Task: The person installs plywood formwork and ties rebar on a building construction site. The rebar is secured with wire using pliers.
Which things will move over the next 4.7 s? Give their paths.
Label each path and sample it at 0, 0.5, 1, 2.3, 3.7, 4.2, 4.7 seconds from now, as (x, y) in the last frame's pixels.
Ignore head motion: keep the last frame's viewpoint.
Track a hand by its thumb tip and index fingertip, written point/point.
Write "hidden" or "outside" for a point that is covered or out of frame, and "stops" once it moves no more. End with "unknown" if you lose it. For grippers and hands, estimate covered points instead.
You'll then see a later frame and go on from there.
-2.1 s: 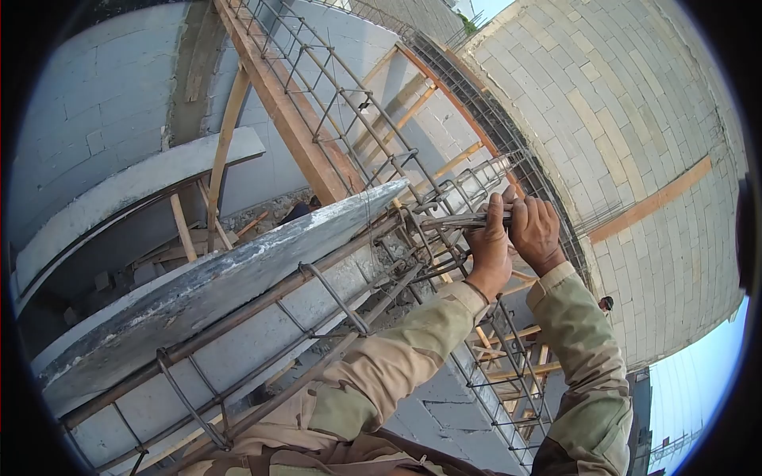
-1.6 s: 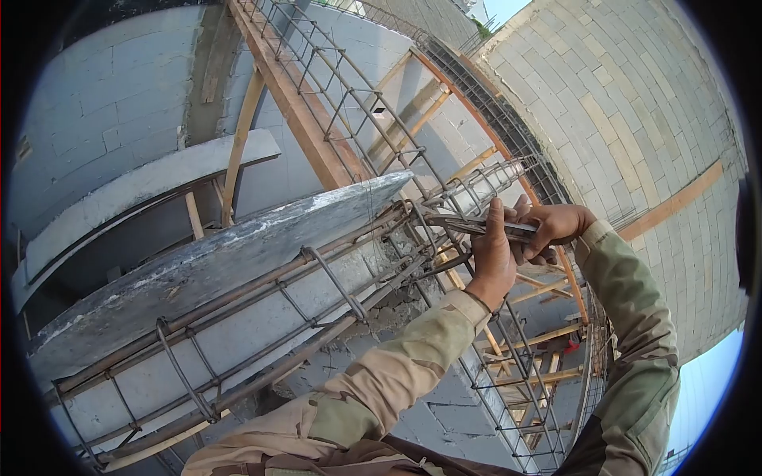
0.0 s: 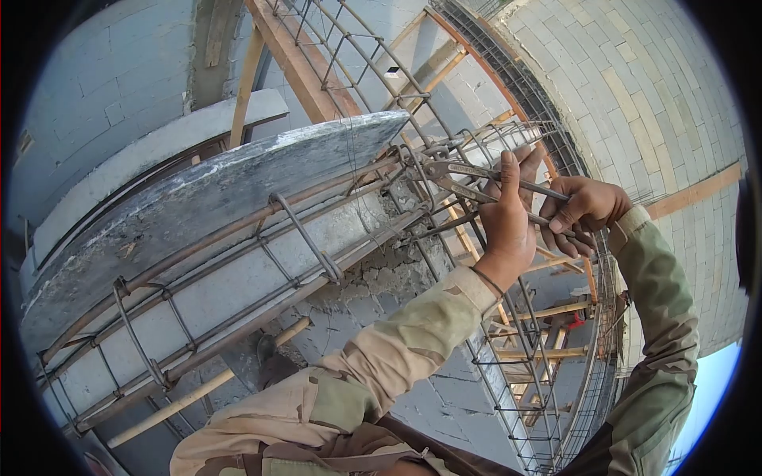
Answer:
steel pincer pliers: (482, 186) (476, 185) (470, 176) (492, 173) (526, 415) (510, 463) (499, 449)
piece of thin tie wire: hidden hidden hidden hidden (544, 440) (525, 449) (512, 444)
left hand: (506, 157)/(527, 170) (518, 169)/(525, 185) (483, 147)/(507, 157) (487, 151)/(511, 169) (545, 442)/(539, 441) (530, 454)/(507, 459) (523, 442)/(505, 450)
right hand: (558, 232)/(555, 242) (540, 211)/(544, 198) (540, 209)/(540, 192) (535, 202)/(536, 186) (508, 434)/(521, 426) outside/(511, 471) (476, 474)/(501, 446)

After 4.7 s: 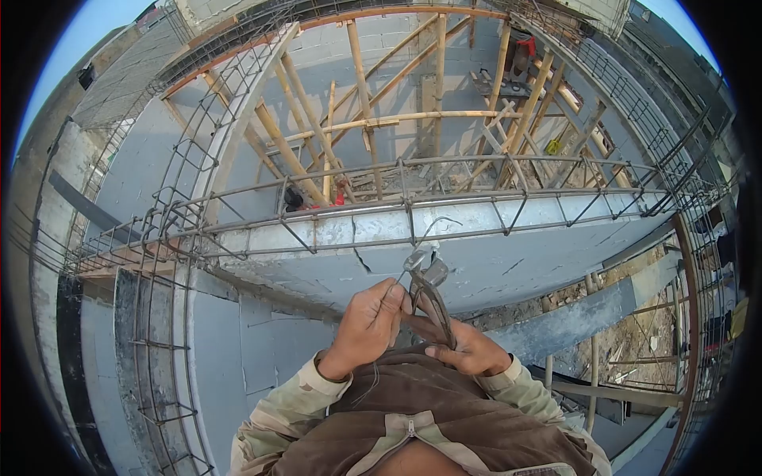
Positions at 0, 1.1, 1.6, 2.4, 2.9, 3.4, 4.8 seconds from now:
steel pincer pliers: (430, 297) (495, 260) (520, 270) (522, 290) (539, 288) (616, 146) (547, 204)
piece of thin tie wire: (386, 297) (334, 189) hidden hidden hidden hidden hidden
left hand: (393, 283)/(402, 306) (326, 189)/(345, 182) (331, 183)/(330, 187) (353, 194)/(330, 201) (357, 212)/(339, 203) (350, 213)/(335, 212) (352, 214)/(339, 209)
right hand: (434, 350)/(421, 294) (475, 313)/(482, 263) (502, 324)/(513, 279) (500, 342)/(516, 296) (511, 334)/(530, 291) (587, 174)/(589, 152) (531, 239)/(531, 248)

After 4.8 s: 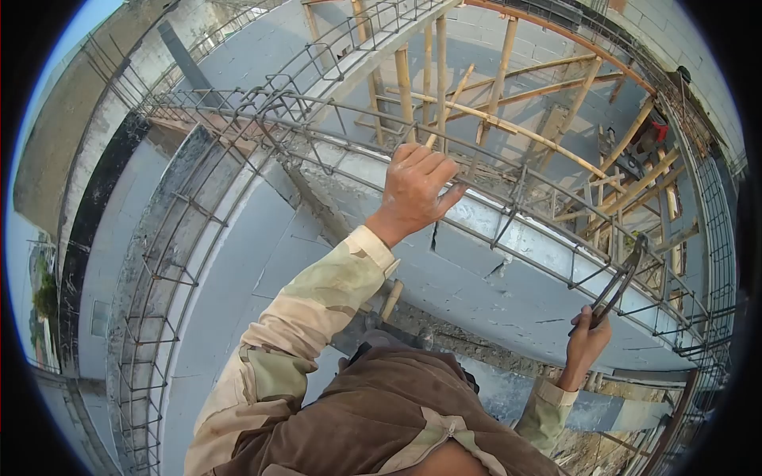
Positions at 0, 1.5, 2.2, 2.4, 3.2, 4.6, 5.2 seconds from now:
left hand: (461, 188)/(454, 176) (363, 441)/(366, 442) (437, 440)/(439, 434) (495, 401)/(497, 400) (516, 472)/(516, 470) unknown
right hand: (588, 305)/(582, 314) (396, 301)/(400, 301) (326, 395)/(324, 391) (304, 415)/(302, 412) (452, 379)/(448, 372) (452, 446)/(451, 442) outside

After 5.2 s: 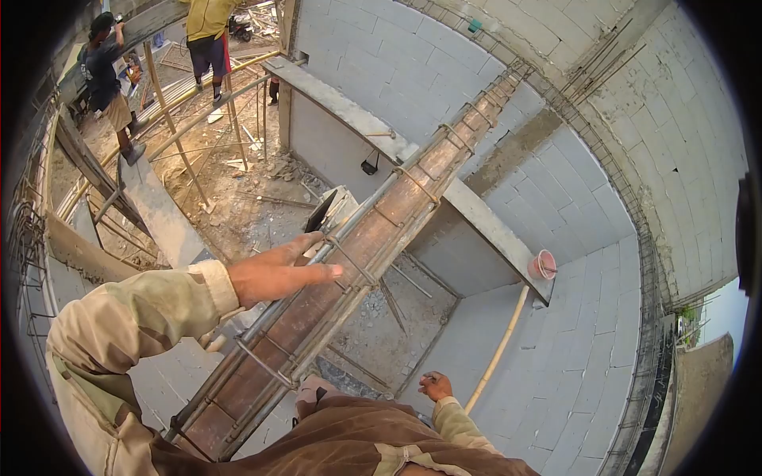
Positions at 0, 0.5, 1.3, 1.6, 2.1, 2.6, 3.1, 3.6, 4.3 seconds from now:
left hand: (334, 264)/(316, 237) (306, 276)/(314, 261) (318, 298)/(319, 258) (320, 292)/(322, 248) (319, 298)/(318, 260) (320, 301)/(317, 261) (325, 297)/(322, 274) (323, 302)/(317, 268) (323, 297)/(315, 269)
right hand: (423, 379)/(422, 378) (402, 353)/(406, 349) (386, 379)/(389, 378) (403, 304)/(407, 294) (407, 262)/(401, 253) (394, 270)/(386, 252) (371, 295)/(384, 268) (379, 290)/(392, 254) (440, 191)/(443, 185)

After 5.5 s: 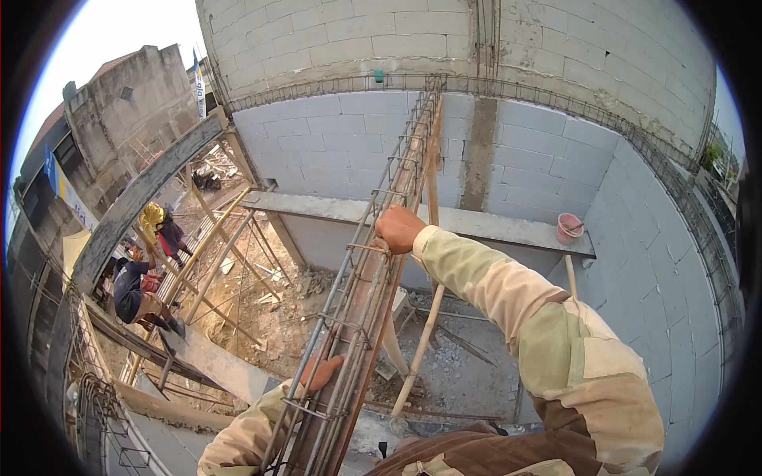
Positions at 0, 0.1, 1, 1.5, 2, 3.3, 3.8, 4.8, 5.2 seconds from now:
left hand: (344, 353)/(341, 348) (341, 352)/(338, 346) (346, 365)/(333, 339) (277, 248)/(279, 243) (383, 269)/(332, 251) (382, 270)/(383, 234) (382, 270)/(386, 226) (392, 264)/(361, 237) (383, 270)/(360, 245)
right hand: (377, 245)/(390, 237) (378, 244)/(390, 238) (392, 240)/(377, 220) (513, 433)/(518, 430) (528, 428)/(524, 432) (476, 379)/(474, 381) (469, 385)/(469, 387) (389, 327)/(387, 307) (379, 328)/(382, 312)

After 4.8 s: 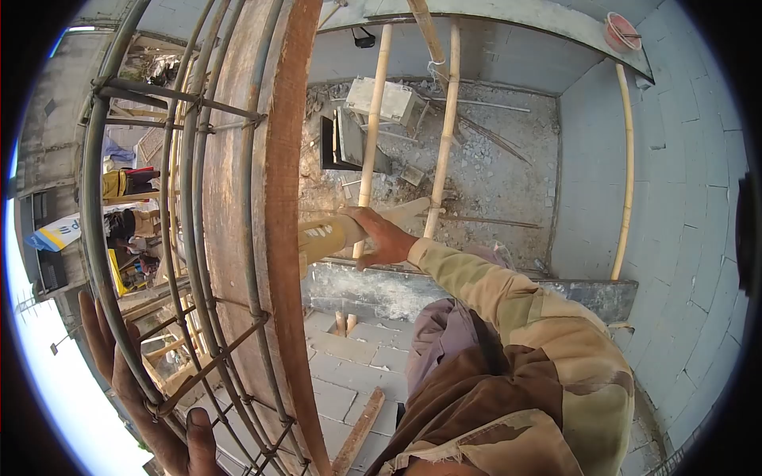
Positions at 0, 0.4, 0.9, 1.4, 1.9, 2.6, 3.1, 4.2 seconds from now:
black plywood panel: (329, 146) (329, 146) (329, 146) (327, 136) (326, 146) (329, 160) (348, 183) (353, 193)
left hand: (196, 412)/(113, 328) (196, 407)/(126, 346) (207, 410)/(138, 355) (147, 233)/(129, 168) (194, 173)/(185, 130) (192, 147)/(187, 114) (194, 178)/(187, 150) (194, 108)/(193, 90)
right hand: (352, 266)/(343, 215) (343, 250)/(341, 219) (356, 251)/(340, 219) (340, 129)/(342, 121) (332, 142)/(327, 142) (326, 173)/(325, 174) (335, 215)/(332, 215) (327, 151)/(321, 151)

